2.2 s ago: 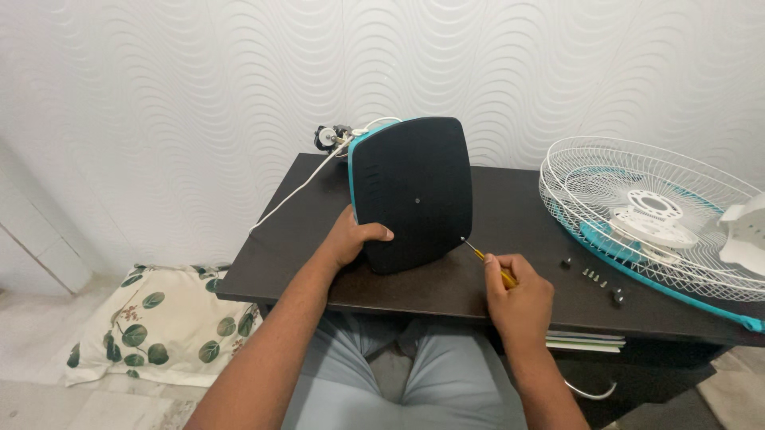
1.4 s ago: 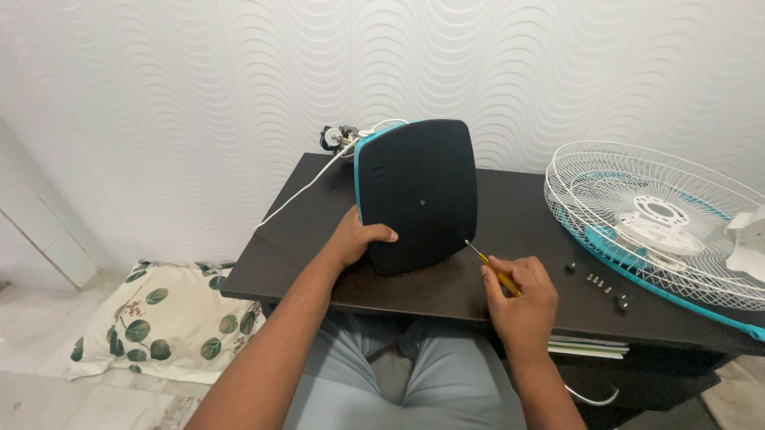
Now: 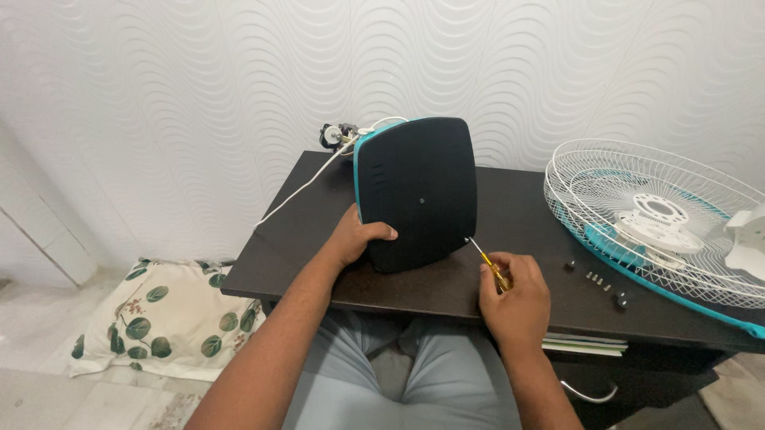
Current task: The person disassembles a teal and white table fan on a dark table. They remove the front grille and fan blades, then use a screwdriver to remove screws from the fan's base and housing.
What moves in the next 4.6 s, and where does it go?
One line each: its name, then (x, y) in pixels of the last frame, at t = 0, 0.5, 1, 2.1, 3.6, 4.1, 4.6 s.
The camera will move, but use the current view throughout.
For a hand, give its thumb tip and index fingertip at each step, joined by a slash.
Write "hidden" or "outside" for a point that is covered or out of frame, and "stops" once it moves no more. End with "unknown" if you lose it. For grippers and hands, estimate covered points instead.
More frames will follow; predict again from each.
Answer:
yellow-handled screwdriver: (493, 266) (500, 252) (500, 220) (485, 236) (491, 234) (523, 244) (666, 307)
small silver screw: (467, 240) (467, 240) (467, 240) (463, 241) (470, 237) (500, 232) (634, 285)
right hand: (487, 266)/(494, 258) (495, 251)/(495, 268) (484, 226)/(489, 227) (456, 244)/(471, 246) (472, 238)/(478, 245) (505, 236)/(508, 231) (639, 291)/(646, 286)

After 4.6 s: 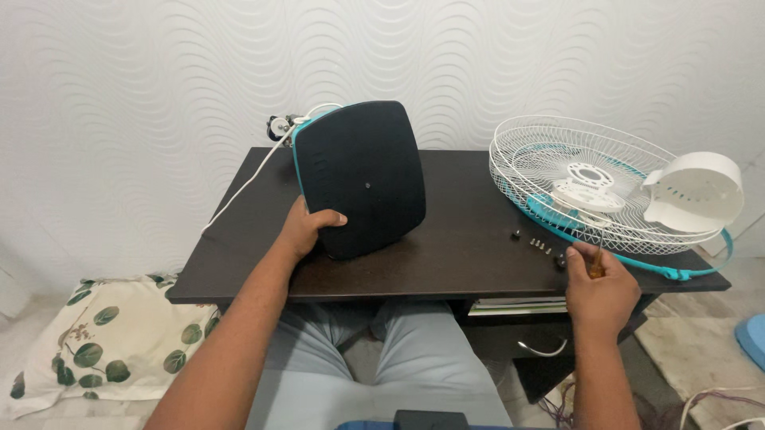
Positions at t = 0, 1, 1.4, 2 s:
yellow-handled screwdriver: (596, 262) (603, 270) (605, 262) (613, 264)
right hand: (573, 251)/(579, 246) (577, 264)/(596, 250) (575, 260)/(587, 252) (586, 255)/(598, 249)

